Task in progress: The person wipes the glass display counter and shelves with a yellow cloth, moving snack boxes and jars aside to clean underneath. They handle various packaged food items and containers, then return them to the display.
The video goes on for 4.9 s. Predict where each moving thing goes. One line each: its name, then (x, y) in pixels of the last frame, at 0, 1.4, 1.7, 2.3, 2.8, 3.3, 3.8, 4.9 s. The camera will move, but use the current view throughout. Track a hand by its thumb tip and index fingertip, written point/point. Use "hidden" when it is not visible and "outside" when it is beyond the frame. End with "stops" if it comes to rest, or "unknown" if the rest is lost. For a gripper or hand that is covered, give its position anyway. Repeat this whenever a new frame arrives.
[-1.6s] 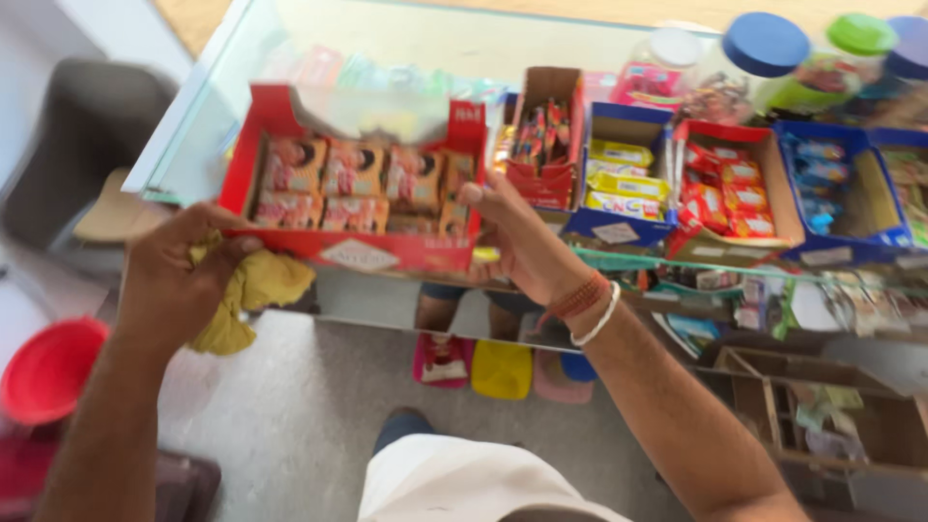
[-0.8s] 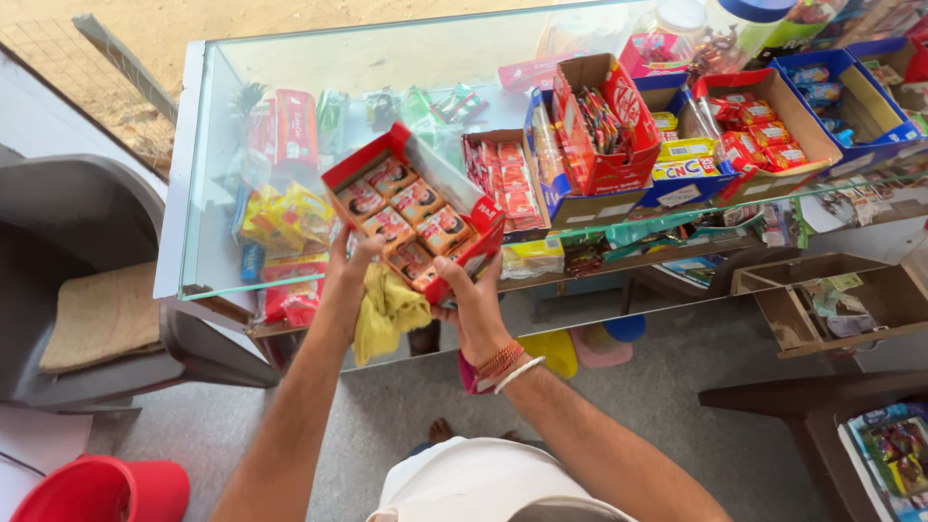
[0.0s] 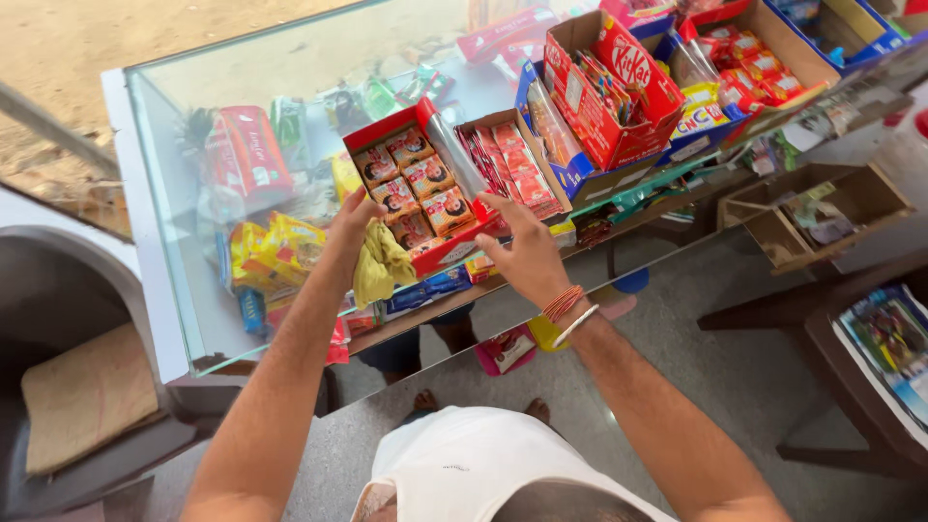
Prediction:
yellow cloth: (380, 264) (370, 245) (374, 242) (377, 241) (360, 243) (682, 189) outside outside
left hand: (376, 207)/(372, 183) (374, 197)/(372, 169) (378, 189)/(378, 167) (375, 185)/(378, 174) (345, 177)/(331, 172) (712, 118)/(700, 112) outside outside
right hand: (479, 237)/(486, 188) (526, 235)/(521, 216) (546, 208)/(557, 185) (565, 186)/(581, 163) (597, 193)/(604, 157) (831, 102)/(832, 83) outside outside

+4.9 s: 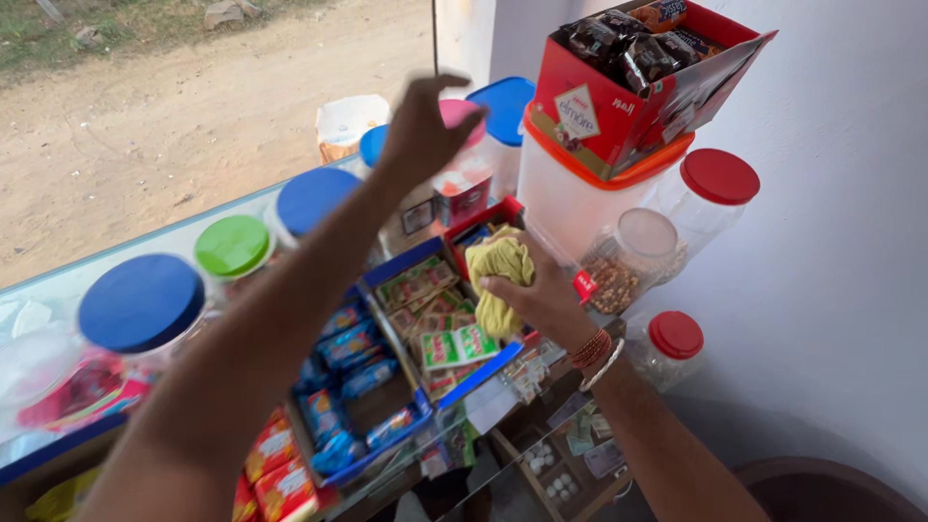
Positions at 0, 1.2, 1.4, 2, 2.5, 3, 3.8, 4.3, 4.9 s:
yellow cloth: (499, 278) (618, 259) (629, 249) (603, 217) (586, 201) (573, 198) (552, 168) (634, 195) (827, 282)
clear square container with blue lid: (503, 133) (474, 136) (471, 86) (446, 18) outside outside (334, 28) (461, 175) (630, 218)
left hand: (482, 116)/(460, 86) (438, 102)/(435, 105) (426, 65)/(421, 64) outside outside outside outside (357, 79)/(355, 110) (639, 87)/(610, 96)
right hand: (484, 280)/(489, 246) (639, 186)/(623, 213) (648, 173)/(627, 204) (619, 147)/(601, 178) (603, 141)/(588, 156) (578, 133)/(568, 169) (550, 110)/(542, 142) (593, 120)/(587, 162) (766, 175)/(764, 200)

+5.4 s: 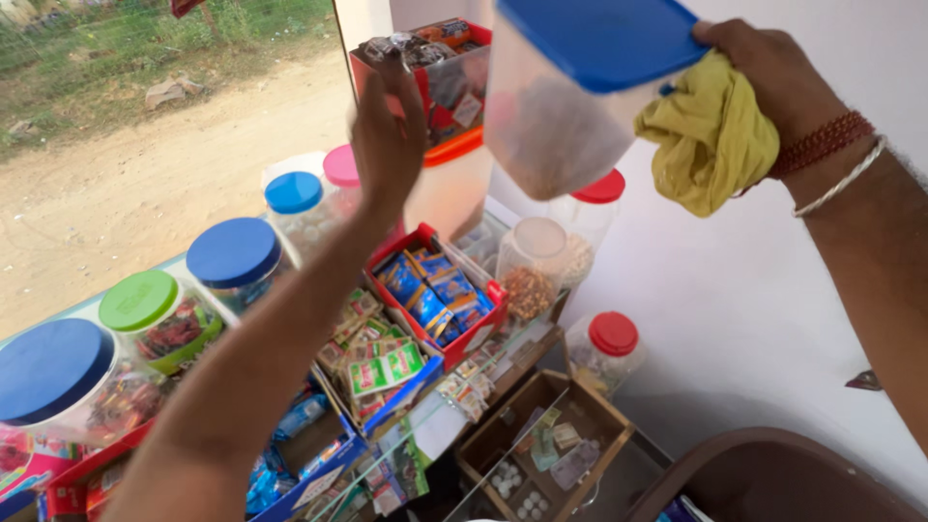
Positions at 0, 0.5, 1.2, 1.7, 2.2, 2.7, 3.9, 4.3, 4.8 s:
yellow cloth: (708, 133) (679, 114) (654, 128) (621, 172) (640, 169) (666, 199) (679, 207) (608, 160) (533, 157)
clear square container with blue lid: (577, 84) (585, 83) (559, 104) (532, 162) (530, 171) (523, 215) (514, 217) stops
large translucent container with orange lid: (450, 186) (471, 185) (467, 177) (461, 162) stops
red Elmore box of dark snack packets: (432, 84) (453, 88) (452, 84) (473, 82) stops
left hand: (415, 101)/(417, 99) (484, 186)/(497, 158) (479, 170)/(494, 148) (481, 161)/(484, 186) (490, 162)/(482, 173) (487, 202)/(480, 210) (476, 215)/(451, 201) (473, 216)/(447, 203) (469, 215)/(440, 206)
right hand: (704, 28)/(680, 52) (679, 34)/(665, 59) (639, 62)/(627, 86) (588, 121)/(588, 141) (593, 135)/(596, 148) (607, 176)/(621, 153) (615, 205)/(621, 167) (569, 124)/(573, 125) (513, 120)/(514, 126)

